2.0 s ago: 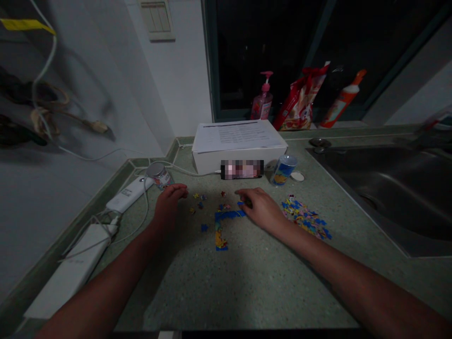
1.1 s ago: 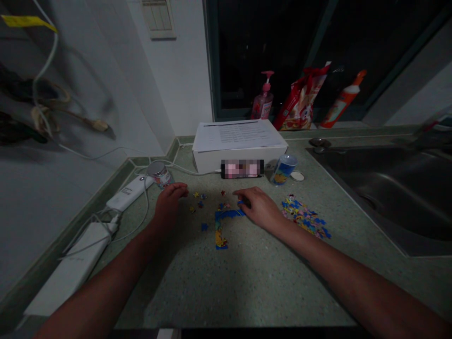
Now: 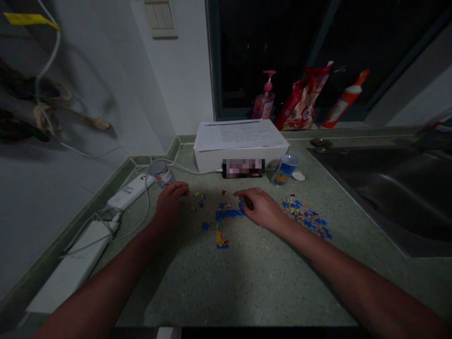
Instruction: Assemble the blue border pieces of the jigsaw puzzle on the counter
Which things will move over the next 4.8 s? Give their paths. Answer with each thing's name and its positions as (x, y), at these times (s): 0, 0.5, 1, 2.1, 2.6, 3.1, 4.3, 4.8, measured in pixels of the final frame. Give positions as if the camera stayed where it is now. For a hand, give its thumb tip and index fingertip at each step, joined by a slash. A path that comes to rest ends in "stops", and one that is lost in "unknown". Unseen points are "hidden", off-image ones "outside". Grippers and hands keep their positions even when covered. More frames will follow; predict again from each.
small blue jigsaw edge piece: (242, 203) (242, 203) (241, 203) (230, 236) (230, 245) stops
right hand: (243, 203)/(235, 196) (243, 202)/(234, 195) (244, 203)/(235, 195) (232, 242)/(225, 235) (234, 242)/(224, 234) (232, 246)/(223, 238) (267, 189)/(265, 185) (276, 186)/(270, 183)

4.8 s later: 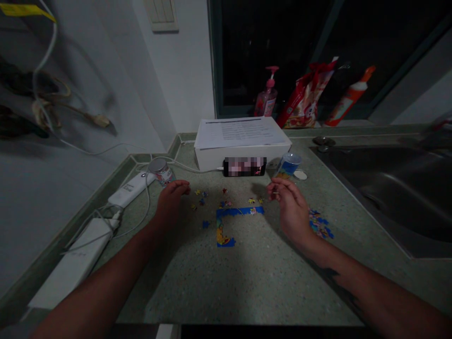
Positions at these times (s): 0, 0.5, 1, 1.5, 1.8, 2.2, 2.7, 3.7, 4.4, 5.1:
left hand: (187, 186)/(188, 186) (187, 186)/(187, 186) (188, 186)/(188, 187) (187, 187)/(188, 186) (188, 186)/(188, 186) (187, 186)/(188, 186) (190, 187)/(190, 187) (195, 191)/(195, 192) stops
right hand: (278, 185)/(272, 182) (282, 183)/(275, 179) (283, 177)/(277, 173) (284, 186)/(278, 183) stops

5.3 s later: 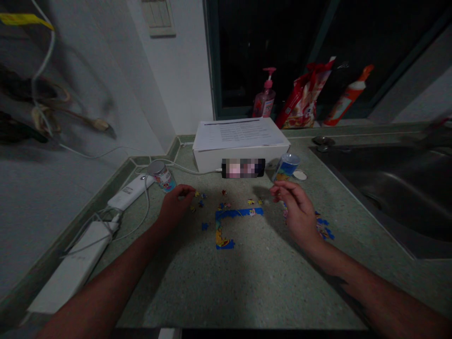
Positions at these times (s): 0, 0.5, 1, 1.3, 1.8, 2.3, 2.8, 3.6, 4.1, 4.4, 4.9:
small blue jigsaw piece: (204, 226) (204, 226) (204, 226) (204, 226) (204, 226) (206, 224) (224, 222) (227, 226) (234, 236) (235, 242) (237, 242)
left hand: (193, 193)/(193, 193) (193, 192)/(194, 193) (201, 230)/(208, 225) (201, 229)/(208, 226) (202, 229)/(212, 226) (204, 227)/(206, 232) (220, 225)/(223, 223) (223, 224)/(222, 223) (210, 206)/(210, 206) stops
right hand: (280, 189)/(275, 185) (281, 189)/(275, 185) (280, 189)/(274, 185) (279, 189)/(274, 185) (277, 190)/(271, 187) (260, 208)/(254, 204) (230, 234)/(225, 221) (231, 230)/(228, 225) (239, 239)/(237, 235) (239, 246)/(236, 242) (242, 247)/(238, 242)

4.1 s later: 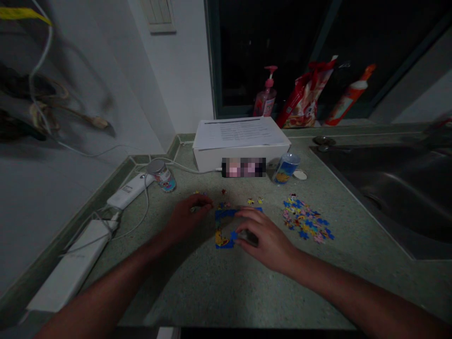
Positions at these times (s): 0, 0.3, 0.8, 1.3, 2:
right hand: (238, 238)/(236, 234) (239, 245)/(236, 241) stops

